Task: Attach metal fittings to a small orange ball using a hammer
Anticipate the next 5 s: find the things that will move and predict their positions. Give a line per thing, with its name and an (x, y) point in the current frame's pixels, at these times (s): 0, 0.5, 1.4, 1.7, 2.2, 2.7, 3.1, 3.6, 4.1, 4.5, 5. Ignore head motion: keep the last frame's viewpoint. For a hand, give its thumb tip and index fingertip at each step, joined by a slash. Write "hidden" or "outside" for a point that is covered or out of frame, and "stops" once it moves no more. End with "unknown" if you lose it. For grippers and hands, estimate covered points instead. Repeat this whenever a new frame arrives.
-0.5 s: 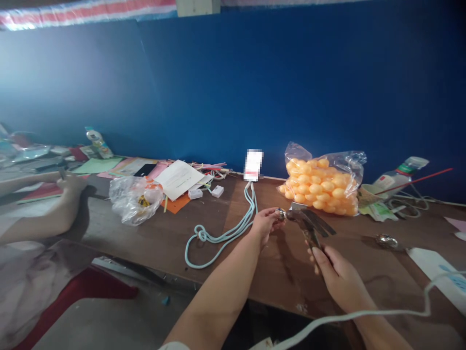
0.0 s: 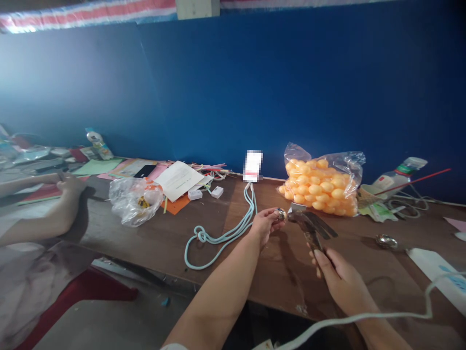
claw hammer: (315, 239) (332, 246) (355, 235) (363, 231) stops
right hand: (316, 252)/(313, 258) (333, 257)/(333, 264) (329, 224)/(325, 221) (302, 213)/(302, 219) (301, 214)/(301, 218) (301, 211)/(301, 216) (292, 207)/(292, 209) (301, 209)/(302, 210) (299, 210)/(299, 208) (296, 213)/(295, 208) (294, 211)/(291, 210)

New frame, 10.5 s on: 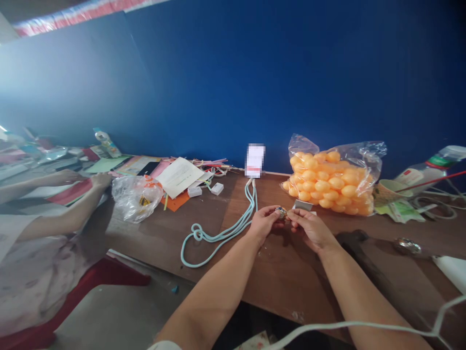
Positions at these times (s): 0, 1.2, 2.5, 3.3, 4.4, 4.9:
left hand: (282, 210)/(282, 207) (283, 211)/(284, 209) (284, 212)/(284, 210) (284, 210)/(284, 207) (283, 211)/(283, 205) (273, 206)/(277, 203)
right hand: (288, 214)/(289, 215) (287, 215)/(289, 215) (285, 217)/(289, 218) (286, 214)/(285, 213) (287, 211)/(286, 211) (304, 201)/(304, 200)

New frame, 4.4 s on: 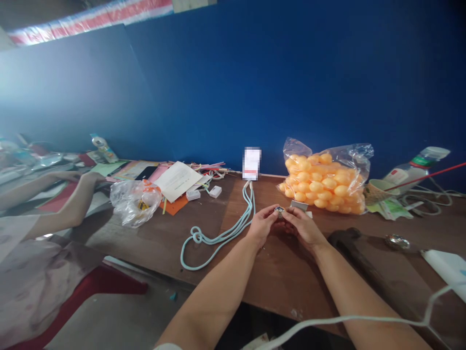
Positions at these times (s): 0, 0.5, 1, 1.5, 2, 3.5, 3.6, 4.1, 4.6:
claw hammer: (357, 259) (357, 259) (356, 258) (319, 241) (306, 238) (309, 239) (308, 239) (303, 241) (312, 242)
left hand: (280, 211)/(279, 206) (270, 207)/(274, 204) (274, 208)/(277, 205) (278, 211)/(279, 207) stops
right hand: (283, 212)/(282, 211) (299, 201)/(299, 201) (360, 265)/(368, 264) (320, 251)/(315, 252) (307, 243)/(302, 241) (309, 245)/(303, 241) (307, 246)/(302, 244) (305, 248)/(301, 250) (312, 250)/(306, 245)

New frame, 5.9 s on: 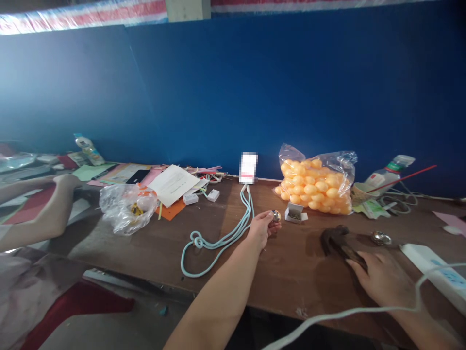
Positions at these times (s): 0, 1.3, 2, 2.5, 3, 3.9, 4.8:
left hand: (274, 211)/(275, 212) (281, 216)/(280, 212) (274, 211)/(271, 208) (274, 210)/(270, 208) (274, 210)/(272, 209) (271, 210)/(271, 208) (263, 203)/(275, 210)

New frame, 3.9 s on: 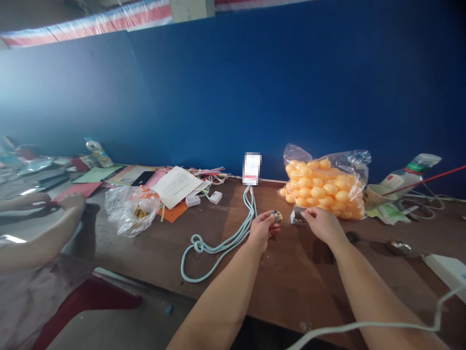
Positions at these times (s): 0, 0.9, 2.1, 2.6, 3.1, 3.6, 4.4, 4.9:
left hand: (274, 214)/(274, 212) (266, 207)/(279, 214) (271, 211)/(275, 209) (276, 214)/(277, 210) (279, 214)/(278, 209) (282, 217)/(279, 207) stops
right hand: (303, 212)/(303, 217) (302, 213)/(302, 218) (291, 213)/(291, 215) (287, 216)/(284, 214) (285, 217)/(284, 216) (291, 215)/(290, 215) stops

